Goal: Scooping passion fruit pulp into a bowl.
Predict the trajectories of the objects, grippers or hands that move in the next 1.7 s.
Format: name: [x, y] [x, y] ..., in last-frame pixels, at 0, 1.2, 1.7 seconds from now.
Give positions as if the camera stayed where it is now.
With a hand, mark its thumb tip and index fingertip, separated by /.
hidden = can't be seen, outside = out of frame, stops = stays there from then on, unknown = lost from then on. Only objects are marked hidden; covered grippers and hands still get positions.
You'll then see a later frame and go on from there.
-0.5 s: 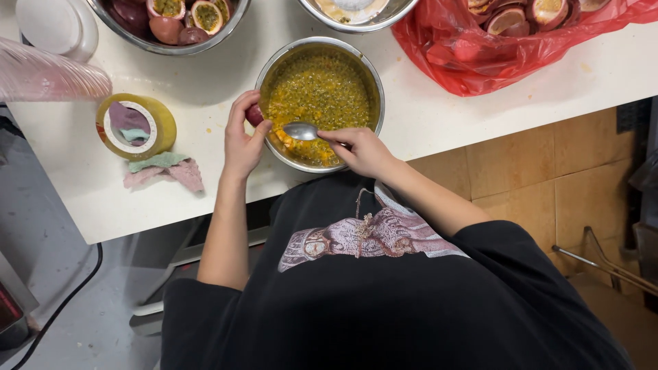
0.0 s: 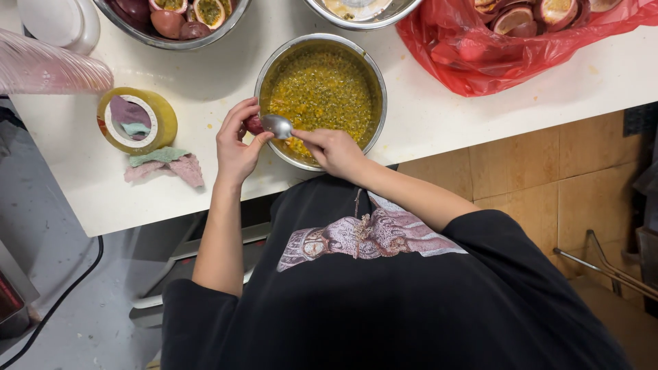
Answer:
metal spoon: [286, 129] [328, 103] [338, 87]
purple passion fruit half: [254, 124] [287, 109] [313, 108]
left hand: [273, 133]/[258, 106] [298, 126]/[279, 91] [316, 127]/[304, 91]
right hand: [306, 144]/[292, 131] [343, 123]/[341, 98] [345, 115]/[346, 91]

